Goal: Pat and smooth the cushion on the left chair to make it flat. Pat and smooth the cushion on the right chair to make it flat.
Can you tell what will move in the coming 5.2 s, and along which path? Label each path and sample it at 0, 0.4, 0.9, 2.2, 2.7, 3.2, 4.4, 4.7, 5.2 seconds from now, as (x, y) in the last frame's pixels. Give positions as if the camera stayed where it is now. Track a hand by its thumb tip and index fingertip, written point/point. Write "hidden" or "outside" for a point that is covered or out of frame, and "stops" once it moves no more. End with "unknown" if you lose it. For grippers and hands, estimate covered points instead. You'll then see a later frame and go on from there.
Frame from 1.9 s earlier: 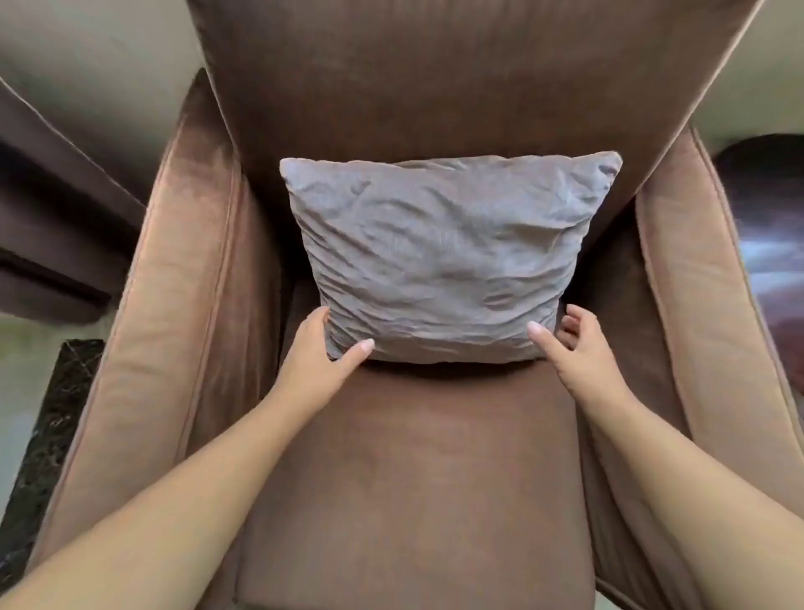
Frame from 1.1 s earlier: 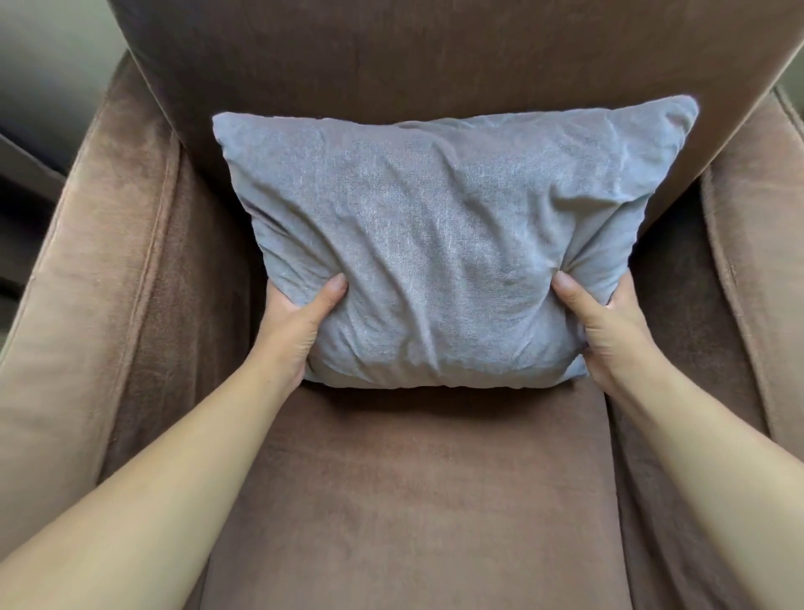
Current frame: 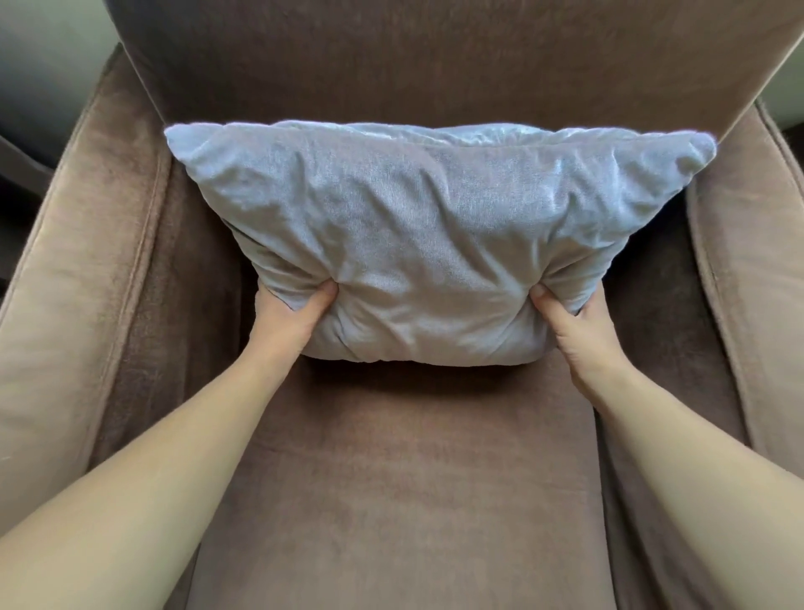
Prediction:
wrinkled gray cushion: (435, 241) (427, 236) (430, 250) (408, 254) (408, 254) (408, 254) hidden hidden hidden
left hand: (344, 280)/(297, 246) (292, 206)/(245, 193) (320, 210)/(264, 197) unknown
right hand: (528, 286)/(555, 246) (568, 235)/(587, 215) (561, 238)/(579, 218) unknown

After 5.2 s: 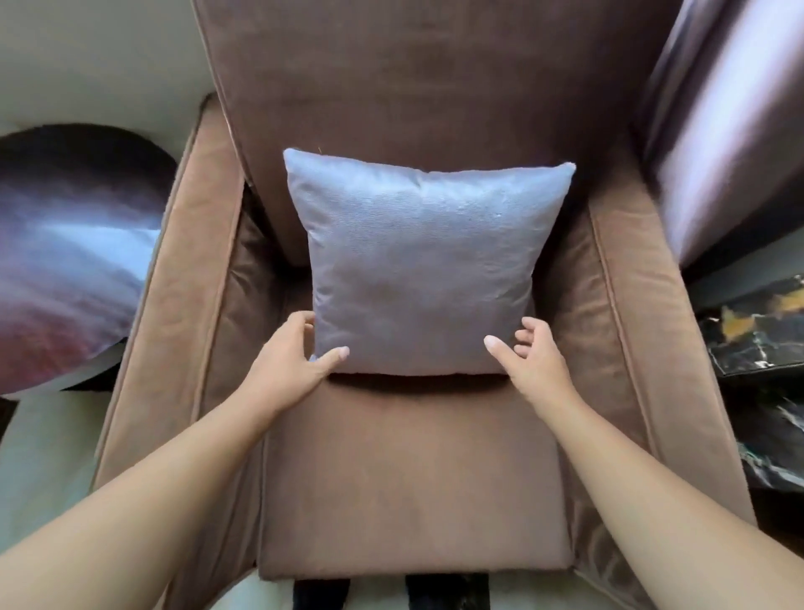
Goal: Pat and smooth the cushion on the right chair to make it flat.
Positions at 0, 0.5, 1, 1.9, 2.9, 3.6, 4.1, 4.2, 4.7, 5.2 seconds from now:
smooth silver-gray cushion: (425, 264) (428, 260) (426, 242) (423, 246) (426, 245) (423, 239) (422, 247) (422, 247) (422, 240) (419, 234)
left hand: (347, 351)/(321, 317) (367, 291)/(319, 259) (362, 289)/(333, 248) (369, 282)/(324, 249) (396, 228)/(364, 142) (390, 233)/(348, 156) (388, 260)/(315, 256) (387, 257)/(320, 262) (379, 246)/(320, 245) (377, 335)/(327, 300)
right hand: (486, 339)/(523, 318) (491, 292)/(509, 268) (500, 280)/(509, 252) (485, 273)/(499, 251) (462, 214)/(502, 137) (451, 229)/(482, 158) (484, 251)/(548, 246) (491, 253)/(526, 266) (482, 247)/(504, 245) (462, 333)/(500, 302)

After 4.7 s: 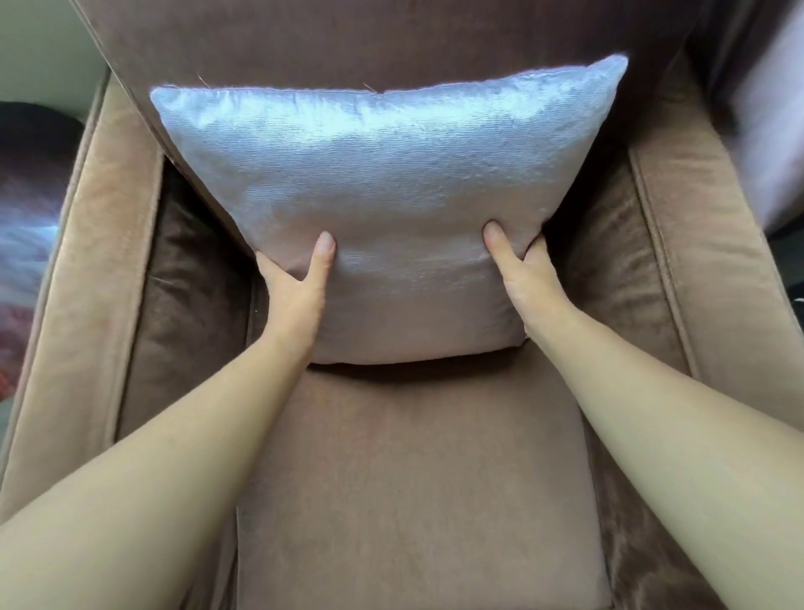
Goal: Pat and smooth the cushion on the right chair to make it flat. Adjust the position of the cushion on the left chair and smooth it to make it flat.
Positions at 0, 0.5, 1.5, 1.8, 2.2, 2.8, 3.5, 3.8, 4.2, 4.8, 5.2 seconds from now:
left hand: (335, 235)/(267, 235) (356, 344)/(294, 302) (353, 308)/(310, 199) (345, 277)/(314, 160) (116, 470)/(77, 377) outside unknown
right hand: (481, 224)/(514, 217) (464, 333)/(512, 290) (459, 287)/(499, 169) (452, 269)/(468, 155) (309, 393)/(328, 316) outside unknown

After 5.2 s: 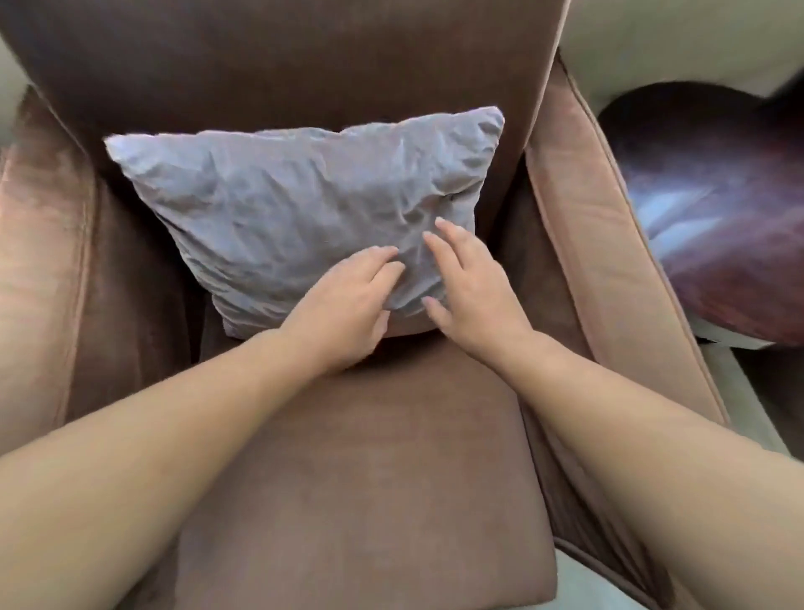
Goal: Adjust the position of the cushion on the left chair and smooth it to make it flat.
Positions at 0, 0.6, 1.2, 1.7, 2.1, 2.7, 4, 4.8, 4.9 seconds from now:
wrinkled gray cushion: (320, 224) (331, 210) (347, 214) (342, 208) (342, 208) (322, 203) (301, 216) (313, 229) (317, 225)
left hand: (372, 317)/(387, 275) (416, 240)/(444, 213) (424, 207)/(455, 178) (326, 293)/(341, 243) (271, 296)/(212, 279) (263, 304)/(238, 312) (215, 347)/(217, 358) (271, 301)/(264, 286) (302, 263)/(295, 241)
right hand: (429, 310)/(435, 245) (443, 249)/(471, 209) (403, 293)/(457, 281) (390, 279)/(394, 251) (207, 258)/(187, 243) (238, 239)/(196, 193) (90, 84)/(120, 89) (362, 155)/(391, 114) (400, 156)/(446, 114)

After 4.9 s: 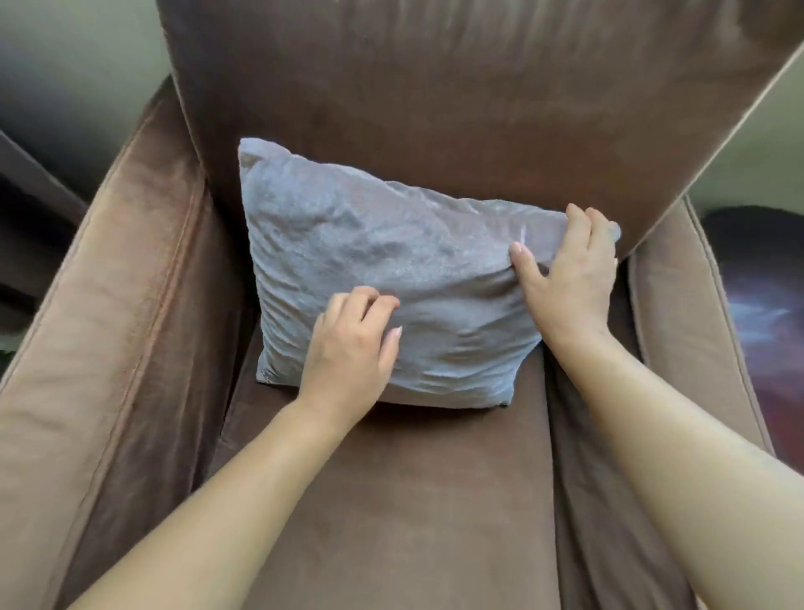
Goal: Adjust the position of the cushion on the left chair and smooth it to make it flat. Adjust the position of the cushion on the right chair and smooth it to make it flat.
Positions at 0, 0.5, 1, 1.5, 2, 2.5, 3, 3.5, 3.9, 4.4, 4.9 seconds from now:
wrinkled gray cushion: (402, 283) (408, 273) (419, 286) (433, 293) (443, 299) (426, 300) (417, 279) (416, 286) (412, 309) stops
left hand: (393, 332)/(390, 307) (565, 298)/(577, 247) (606, 240)/(583, 225) (616, 224)/(597, 194) (318, 190)/(301, 168) (251, 177)/(252, 181) (230, 149)/(228, 159) (281, 204)/(241, 217) (314, 280)/(221, 172) unknown
right hand: (516, 249)/(570, 217) (508, 380)/(524, 376) (502, 396)/(505, 409) (514, 424)/(519, 432) (595, 229)/(591, 230) (609, 223)/(604, 229) (612, 213)/(606, 223) (567, 242)/(587, 252) (692, 323)/(727, 287) unknown

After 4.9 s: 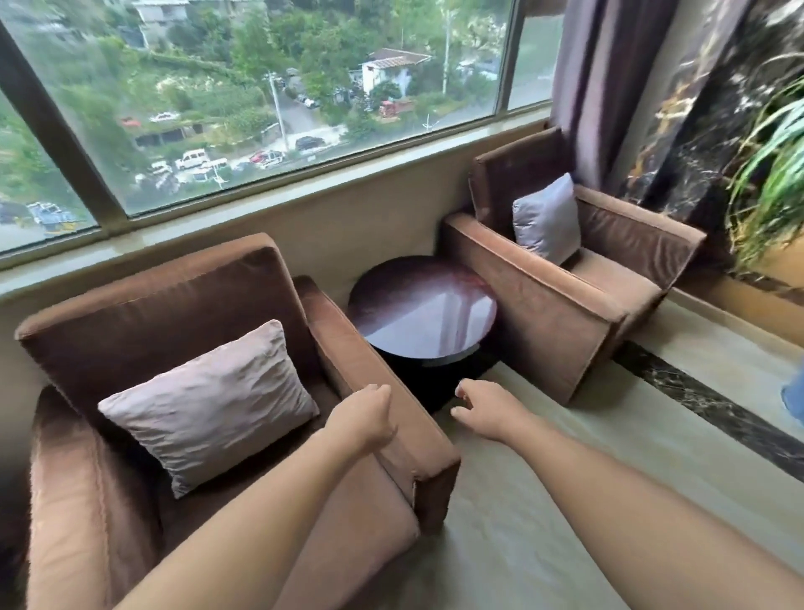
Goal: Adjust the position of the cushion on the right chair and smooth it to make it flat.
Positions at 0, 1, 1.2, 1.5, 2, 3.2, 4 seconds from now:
left hand: (391, 419)/(384, 403) (618, 254)/(607, 250) (617, 231)/(604, 228) (610, 217)/(595, 216) (602, 206)/(590, 209) (516, 202)/(517, 205) (539, 202)/(519, 215)
right hand: (454, 410)/(458, 396) (656, 249)/(653, 247) (651, 228)/(647, 227) (645, 212)/(639, 212) (630, 188)/(625, 190) (560, 179)/(562, 180) (573, 181)/(561, 186)

